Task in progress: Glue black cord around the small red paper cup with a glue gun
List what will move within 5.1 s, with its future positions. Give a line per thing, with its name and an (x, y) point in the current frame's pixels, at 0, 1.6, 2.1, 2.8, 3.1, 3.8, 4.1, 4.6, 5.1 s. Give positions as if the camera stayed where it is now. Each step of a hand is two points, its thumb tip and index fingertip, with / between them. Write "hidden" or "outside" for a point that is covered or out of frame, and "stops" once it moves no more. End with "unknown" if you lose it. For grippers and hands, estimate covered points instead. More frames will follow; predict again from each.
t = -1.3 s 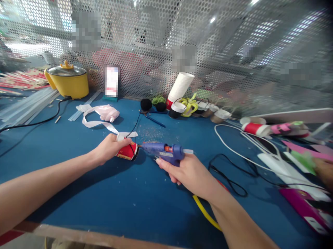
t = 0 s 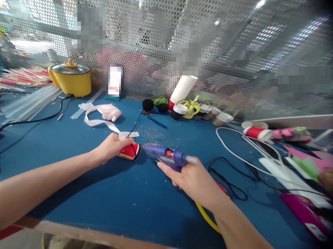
blue hot glue gun: (166, 156) (165, 162) (167, 159) (169, 157) (167, 155) (166, 154) (166, 159) (165, 160) (167, 153)
right hand: (159, 163)/(166, 172) (159, 169)/(166, 175) (159, 166)/(166, 173) (160, 163)/(168, 173) (160, 161)/(166, 171) (159, 161)/(168, 171) (159, 167)/(166, 175) (160, 168)/(163, 174) (161, 159)/(161, 164)

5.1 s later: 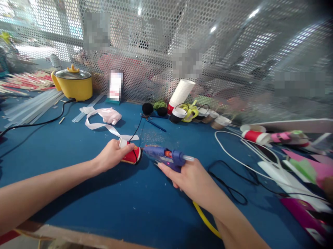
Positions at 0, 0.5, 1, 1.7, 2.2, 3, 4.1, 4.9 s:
blue hot glue gun: (166, 156) (168, 153) (168, 154) (165, 162) (165, 162) (178, 129) hidden hidden
black cord: (134, 133) (134, 133) (134, 132) (133, 130) (133, 129) (134, 129) (149, 141) (150, 146)
left hand: (135, 144)/(124, 153) (136, 147)/(123, 157) (135, 145)/(123, 155) (133, 140)/(125, 151) (132, 139)/(127, 151) (135, 142)/(127, 155) (138, 142)/(135, 149) (138, 146)/(134, 155)
right hand: (161, 162)/(161, 167) (161, 160)/(161, 165) (162, 161)/(161, 165) (158, 169)/(164, 177) (158, 169)/(163, 179) (173, 134)/(175, 139) (151, 128)/(153, 134) (151, 130)/(153, 138)

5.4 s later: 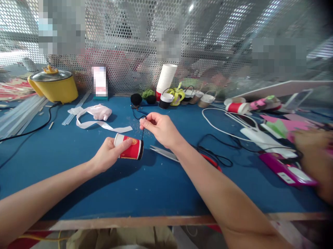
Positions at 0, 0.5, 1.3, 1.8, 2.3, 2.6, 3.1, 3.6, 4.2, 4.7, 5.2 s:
small red paper cup: (129, 148) (129, 147) (128, 147) (121, 138) (124, 138) (128, 139) (129, 139) (132, 144) (128, 144) stops
blue hot glue gun: hidden hidden (162, 121) (162, 121) (162, 121) (162, 121) (162, 121) (162, 121) (160, 121) (165, 131) (163, 139)
black cord: (143, 133) (142, 134) (137, 126) (132, 120) (131, 120) (133, 120) (132, 120) (125, 122) stops
left hand: (133, 142)/(127, 153) (134, 143)/(124, 157) (131, 143)/(121, 158) (124, 126)/(125, 134) (126, 130)/(128, 139) (131, 137)/(130, 147) (135, 131)/(132, 137) (139, 138)/(134, 142) (133, 134)/(131, 144) (131, 135)/(127, 144) unknown
right hand: (137, 119)/(143, 126) (137, 122)/(140, 130) (133, 129)/(139, 135) (140, 121)/(143, 129) (135, 136)/(137, 139) (140, 137)/(144, 140) (149, 129)/(146, 132) (137, 119)/(125, 127) (164, 127)/(165, 123) (159, 140)/(160, 140) (158, 146)/(164, 154)

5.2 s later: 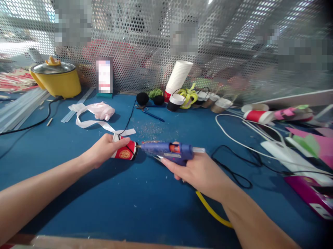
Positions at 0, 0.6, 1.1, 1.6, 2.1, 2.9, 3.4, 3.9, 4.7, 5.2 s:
blue hot glue gun: (170, 150) (168, 157) (167, 158) (165, 159) (165, 157) (165, 158) (165, 158) (166, 155) stops
right hand: (163, 158)/(170, 168) (167, 161)/(160, 165) (166, 161)/(161, 167) (164, 164)/(162, 171) (164, 163)/(159, 166) (164, 163)/(160, 168) (165, 163)/(160, 167) (166, 160)/(162, 165) (163, 160)/(164, 163) (166, 161)/(167, 167)

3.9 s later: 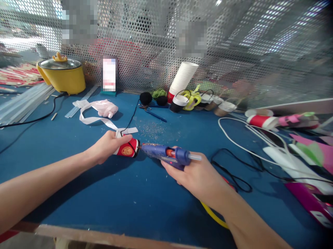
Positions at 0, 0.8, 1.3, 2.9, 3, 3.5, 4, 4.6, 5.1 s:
blue hot glue gun: (168, 154) (169, 153) (169, 154) (166, 148) (165, 146) (167, 150) (167, 151) (168, 157) (166, 160)
right hand: (167, 160)/(164, 164) (165, 159)/(165, 163) (168, 160)/(169, 166) (164, 155)/(162, 159) (163, 154)/(162, 159) (164, 157)/(166, 164) (163, 157)/(166, 164) (168, 163)/(163, 165) (167, 166)/(166, 171)

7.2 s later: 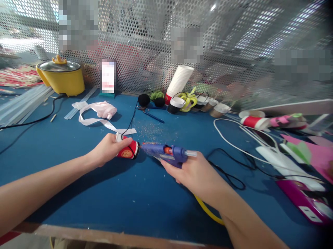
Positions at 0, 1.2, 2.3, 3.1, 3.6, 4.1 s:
blue hot glue gun: (166, 152) (172, 129) stops
black cord: hidden (132, 126) (134, 128) (144, 129) (141, 129) (142, 131)
right hand: (163, 159)/(167, 166) (142, 126)/(147, 137) (140, 126)/(136, 137) (149, 119)/(139, 142) (132, 146)/(137, 142) (142, 134)/(146, 135)

